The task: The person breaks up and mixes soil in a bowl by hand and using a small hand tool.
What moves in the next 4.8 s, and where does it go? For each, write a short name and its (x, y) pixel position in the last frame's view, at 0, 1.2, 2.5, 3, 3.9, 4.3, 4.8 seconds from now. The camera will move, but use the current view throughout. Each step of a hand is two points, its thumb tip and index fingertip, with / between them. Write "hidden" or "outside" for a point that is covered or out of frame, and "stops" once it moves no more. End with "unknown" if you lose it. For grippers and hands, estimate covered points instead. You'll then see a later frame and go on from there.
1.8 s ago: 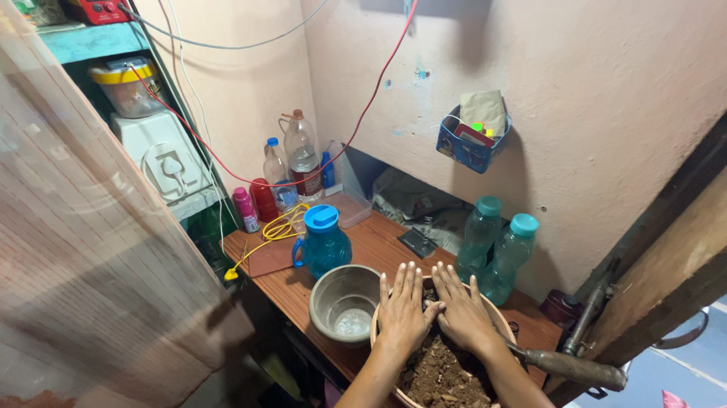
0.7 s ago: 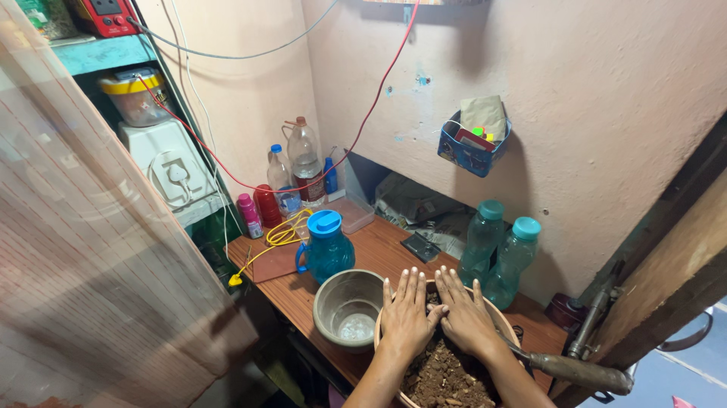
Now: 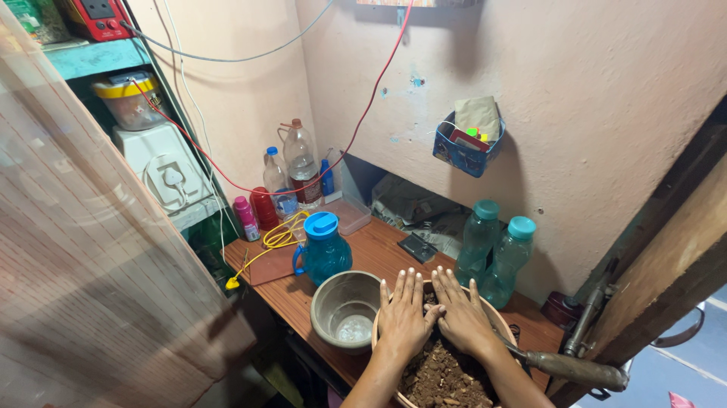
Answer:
curved sickle with a cylindrical handle: (528, 358) (528, 358) (481, 307) (467, 324) (379, 305) (362, 310) (375, 295)
left hand: (443, 306)/(416, 273) (443, 305)/(417, 273) (399, 298)/(403, 297) (475, 340)/(483, 325) (380, 315)/(385, 303) (359, 316)/(367, 306) (375, 298)/(379, 287)
right hand: (433, 309)/(437, 272) (440, 313)/(435, 272) (481, 306)/(481, 301) (471, 291)/(461, 284) (502, 270)/(479, 270) stops

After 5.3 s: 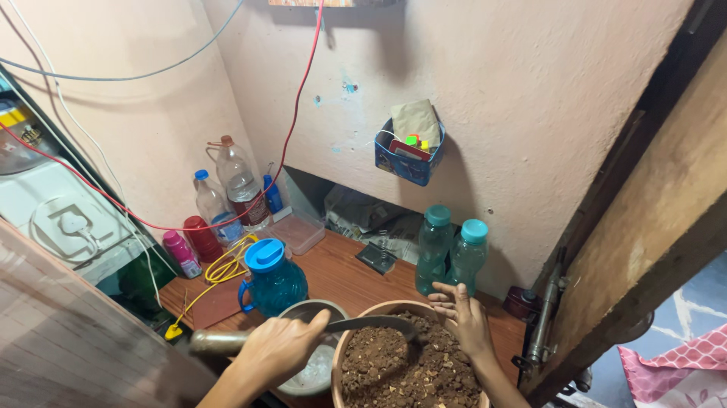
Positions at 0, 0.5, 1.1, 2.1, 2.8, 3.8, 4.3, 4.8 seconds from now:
curved sickle with a cylindrical handle: (311, 329) (334, 335) (315, 345) (332, 376) (308, 386) (294, 400) outside outside
left hand: (314, 340)/(316, 321) (344, 340)/(340, 321) (312, 352)/(321, 325) (338, 378)/(340, 371) (313, 386)/(316, 378) (297, 402)/(299, 394) outside outside
right hand: (464, 285)/(436, 287) (467, 284)/(437, 287) (467, 283)/(435, 288) (467, 285)/(436, 288) (462, 288)/(432, 292) (437, 305)/(420, 308) (407, 286)/(386, 302) (412, 276)/(387, 293)

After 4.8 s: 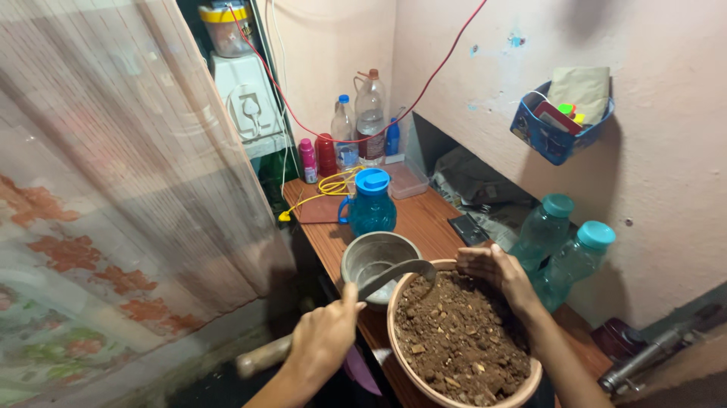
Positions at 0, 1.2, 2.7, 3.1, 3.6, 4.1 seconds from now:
curved sickle with a cylindrical handle: (343, 303) (371, 320) (336, 382) (377, 357) (368, 366) (354, 347)
left hand: (362, 304)/(347, 301) (385, 315)/(369, 318) (351, 384)/(339, 373) (385, 355)/(373, 360) (368, 363)/(365, 364) (365, 347)/(352, 332)
right hand: (497, 244)/(464, 252) (476, 246)/(450, 258) (466, 255)/(448, 262) stops

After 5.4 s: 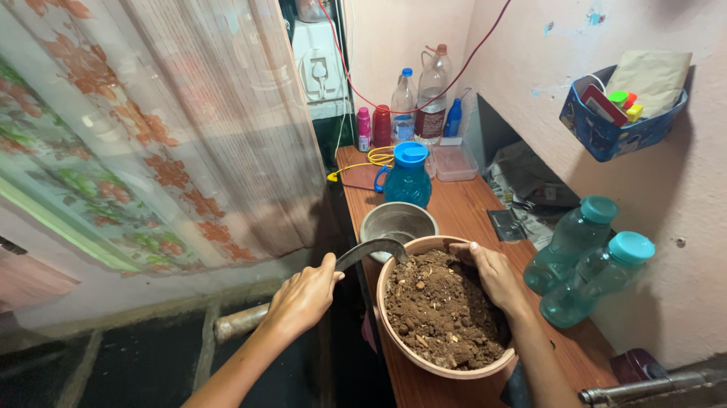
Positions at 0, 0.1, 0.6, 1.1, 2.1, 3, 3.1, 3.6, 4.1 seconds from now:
curved sickle with a cylindrical handle: (327, 272) (327, 271) (322, 274) (319, 296) (312, 297) (305, 272) (315, 274) (300, 304) (294, 266)
left hand: (338, 271)/(323, 272) (338, 272)/(322, 272) (334, 278)/(319, 276) (325, 302)/(337, 291) (321, 301)/(319, 299) (312, 285)/(310, 275) (319, 285)/(322, 278) (311, 307)/(301, 307) (304, 271)/(299, 271)
right hand: (474, 243)/(456, 248) (475, 243)/(456, 248) (471, 246)/(452, 249) (449, 271)/(444, 249) (445, 282)/(439, 260) (444, 287)/(436, 269) stops

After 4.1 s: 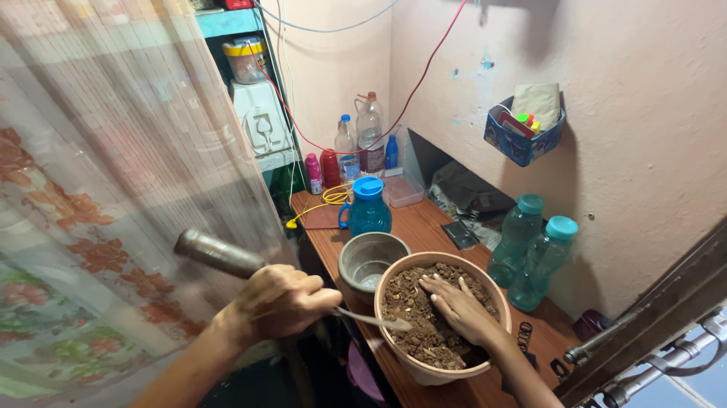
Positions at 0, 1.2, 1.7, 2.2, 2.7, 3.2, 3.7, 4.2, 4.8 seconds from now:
curved sickle with a cylindrical handle: (312, 300) (306, 279) (323, 267) (339, 243) (338, 231) (366, 250) (364, 246) (343, 266) (343, 266)
left hand: (322, 303)/(318, 304) (318, 284)/(317, 279) (329, 265)/(338, 258) (349, 245)/(349, 250) (345, 233)/(344, 229) (375, 252)/(379, 257) (359, 253)/(366, 251) (359, 230)/(373, 232) (430, 266)/(437, 276)
right hand: (434, 297)/(422, 281) (444, 293)/(436, 280) (439, 299)/(437, 283) (438, 302)/(443, 297) (409, 239)/(409, 236) (394, 222)/(396, 222) (417, 246)/(418, 246) (449, 276)/(451, 262) (456, 299)/(465, 287)

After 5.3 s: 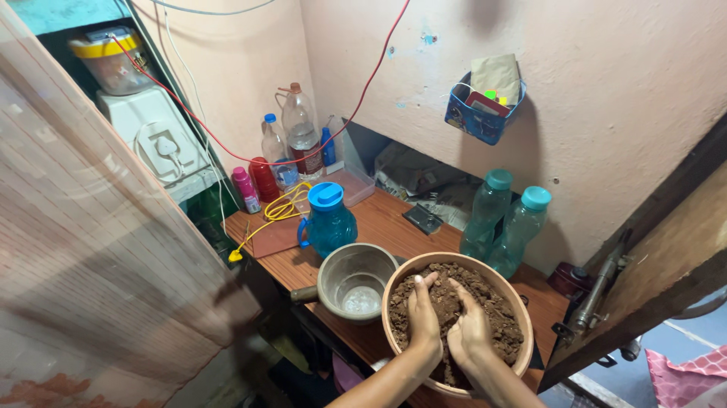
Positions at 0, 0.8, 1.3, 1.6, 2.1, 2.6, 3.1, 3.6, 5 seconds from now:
left hand: (415, 279)/(439, 276) (417, 278)/(444, 275) (356, 241)/(385, 237) (329, 238)/(354, 238) (364, 262)/(375, 275) (362, 248)/(379, 264) (348, 238)/(368, 241) (412, 264)/(429, 268) (419, 297)/(440, 293)
right hand: (464, 292)/(449, 280) (477, 287)/(464, 275) (424, 258)/(412, 245) (386, 256)/(377, 245) (394, 300)/(384, 289) (406, 295)/(389, 290) (389, 277)/(374, 261) (463, 280)/(448, 267) (468, 300)/(450, 289)

